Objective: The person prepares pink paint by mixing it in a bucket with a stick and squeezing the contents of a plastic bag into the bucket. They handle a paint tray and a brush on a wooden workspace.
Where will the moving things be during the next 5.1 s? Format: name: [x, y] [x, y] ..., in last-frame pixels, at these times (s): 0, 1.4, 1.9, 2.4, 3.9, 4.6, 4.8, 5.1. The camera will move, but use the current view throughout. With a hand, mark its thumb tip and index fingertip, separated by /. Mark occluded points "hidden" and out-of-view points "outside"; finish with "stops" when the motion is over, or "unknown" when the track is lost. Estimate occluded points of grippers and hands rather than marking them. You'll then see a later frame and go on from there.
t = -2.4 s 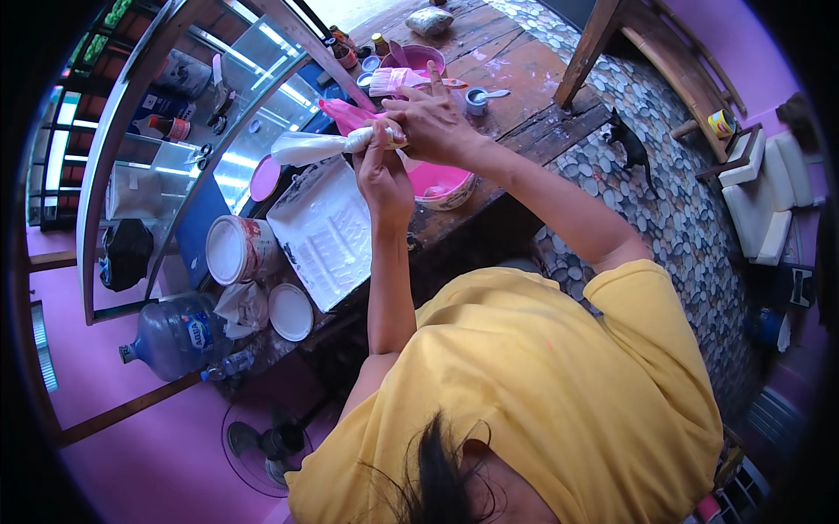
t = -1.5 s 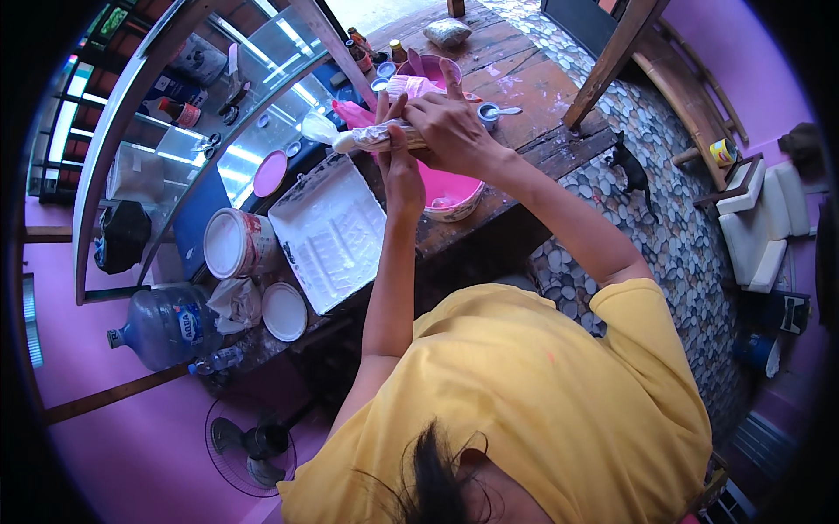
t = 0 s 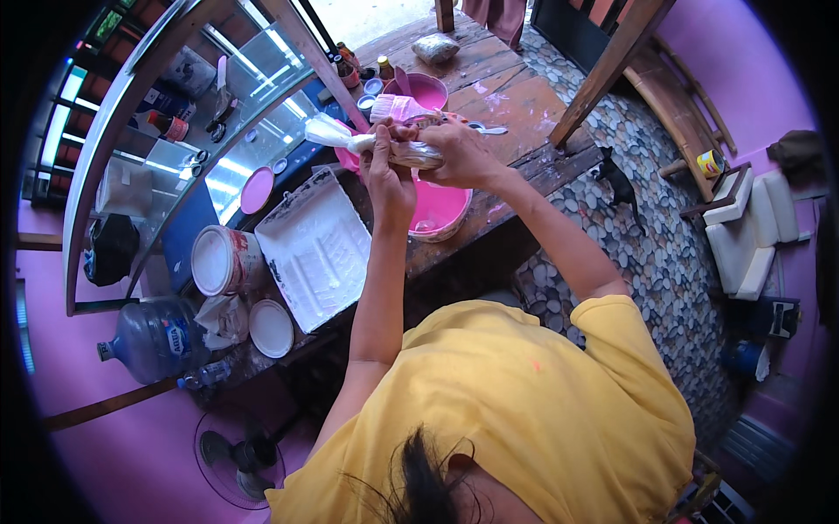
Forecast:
knotted white plastic bag: [391, 151] [374, 146] [374, 152] [375, 143] [381, 160] [368, 167] stops
left hand: [374, 128]/[387, 126] [386, 138]/[401, 122] [372, 146]/[389, 135] [396, 141]/[409, 129] [373, 145]/[374, 138] [406, 151]/[400, 133] [404, 153]/[398, 133] [383, 152]/[392, 134]
right hand: [420, 168]/[418, 145] [397, 164]/[395, 143] [397, 157]/[400, 135] [400, 169]/[402, 151] [427, 151]/[429, 141] [405, 175]/[395, 157] [401, 165]/[387, 150] [401, 171]/[401, 157]

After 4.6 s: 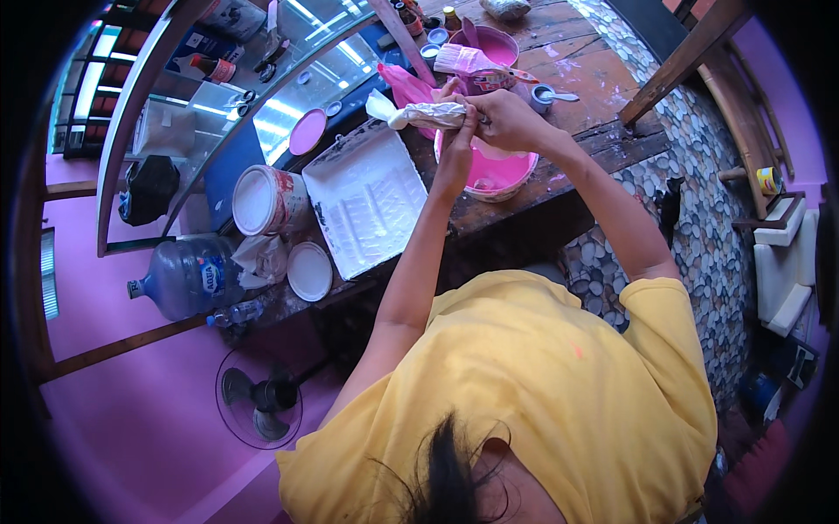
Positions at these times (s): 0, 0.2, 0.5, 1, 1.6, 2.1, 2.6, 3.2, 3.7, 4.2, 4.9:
knotted white plastic bag: [430, 115] [430, 116] [425, 111] [430, 109] [433, 115] [429, 118] [435, 113] [437, 106] [439, 101] stops
left hand: [474, 103]/[467, 84] [471, 104]/[466, 84] [448, 101]/[458, 83] [451, 102]/[475, 91] [457, 110]/[440, 96] [452, 108]/[442, 98] [450, 107]/[466, 99] [453, 99]/[473, 93] [456, 97]/[464, 98] stops
right hand: [470, 128]/[459, 108] [466, 117]/[453, 100] [466, 124]/[466, 110] [467, 121]/[468, 107] [475, 127]/[478, 97] [468, 104]/[480, 108] [466, 136]/[463, 107] [468, 123]/[468, 115] [471, 128]/[479, 115] stops

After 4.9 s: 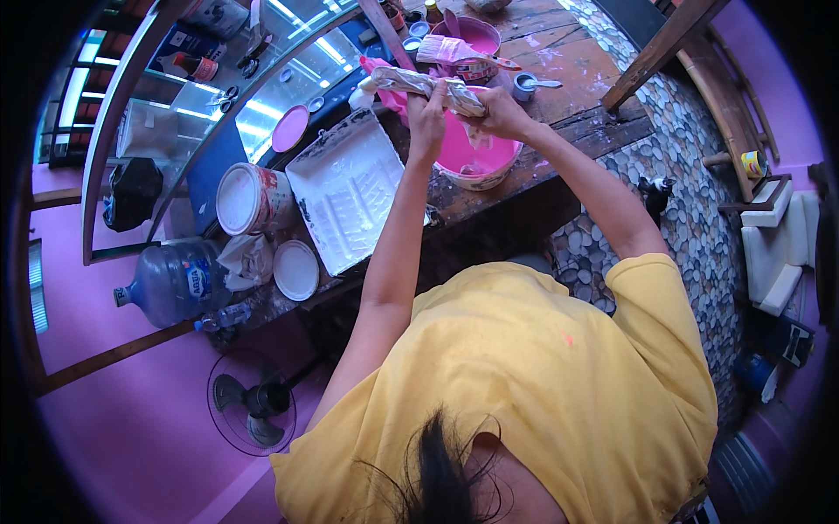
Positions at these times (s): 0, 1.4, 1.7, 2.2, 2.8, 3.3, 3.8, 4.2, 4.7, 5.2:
knotted white plastic bag: [425, 86] [424, 78] [423, 74] [427, 75] [425, 70] [425, 64] [428, 62] [425, 71] [406, 85] [424, 91]
left hand: [440, 80]/[445, 85] [441, 73]/[441, 72] [445, 71]/[441, 67] [447, 75]/[442, 70] [445, 69]/[439, 63] [450, 67]/[444, 62] [449, 62]/[440, 57] [443, 64]/[433, 62] [422, 83]/[393, 76] [422, 113]/[409, 96]
right hand: [462, 118]/[463, 104] [460, 128]/[460, 121] [462, 121]/[459, 110] [465, 121]/[462, 107] [467, 124]/[459, 109] [473, 128]/[465, 111] [470, 127]/[468, 116] [473, 123]/[469, 105] [484, 96]/[485, 92] [487, 86]/[488, 81]

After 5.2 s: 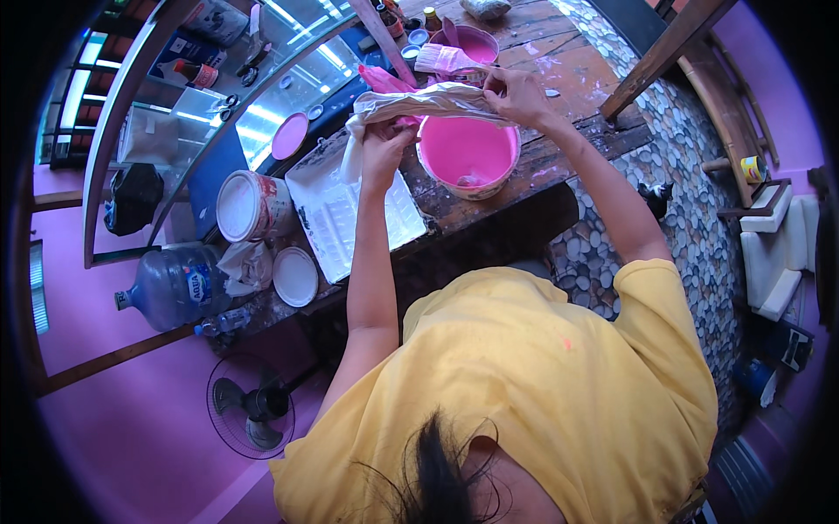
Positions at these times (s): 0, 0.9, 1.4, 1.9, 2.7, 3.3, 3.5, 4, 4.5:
knotted white plastic bag: [422, 102] [399, 125] [398, 133] [431, 179] [533, 323] [613, 302] [632, 330] [697, 276] [732, 166]
left hand: [420, 125]/[407, 107] [396, 146]/[375, 127] [376, 142]/[357, 122] [398, 152]/[385, 135] [520, 333]/[518, 332] [597, 326]/[602, 322] [623, 347]/[629, 344] [576, 385]/[574, 393] [560, 341]/[553, 342]
right hand: [485, 96]/[486, 92] [478, 91]/[477, 92] [474, 145]/[458, 122] [481, 186]/[468, 174] [561, 291]/[560, 290] [636, 272]/[639, 268] [651, 293]/[655, 294] [687, 230]/[688, 228] [717, 137]/[712, 130]

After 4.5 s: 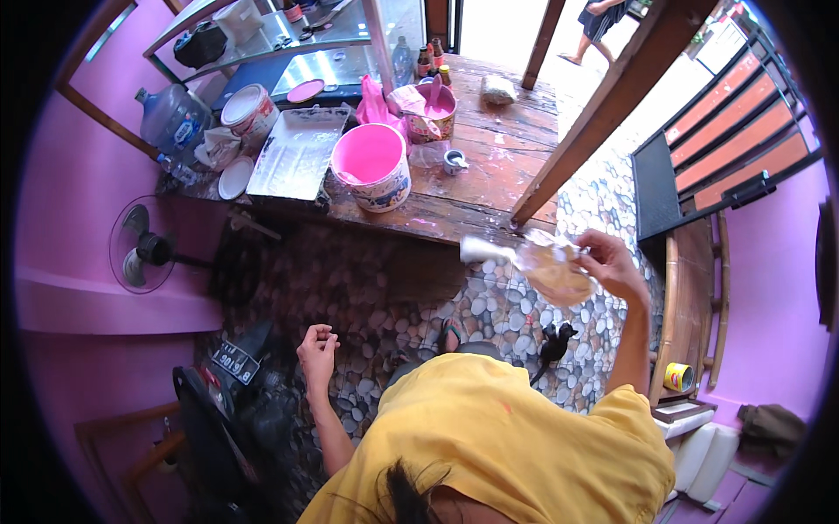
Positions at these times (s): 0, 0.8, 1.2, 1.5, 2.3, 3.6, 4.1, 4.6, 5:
knotted white plastic bag: [548, 266] [511, 139] [500, 169] stops
left hand: [333, 336]/[327, 332] [338, 330]/[332, 335] [331, 272]/[346, 276] [358, 225]/[375, 236] [324, 210]/[334, 218] [332, 209]/[340, 210] [332, 209]/[340, 210] [331, 212]/[340, 212] [334, 218]/[342, 219]
right hand: [577, 256]/[575, 247] [543, 153]/[542, 150] [594, 217]/[564, 209] [574, 265]/[539, 236] [588, 265]/[575, 227] [441, 160]/[428, 146] [405, 162]/[407, 148] [484, 195]/[456, 161] [504, 233]/[483, 206]

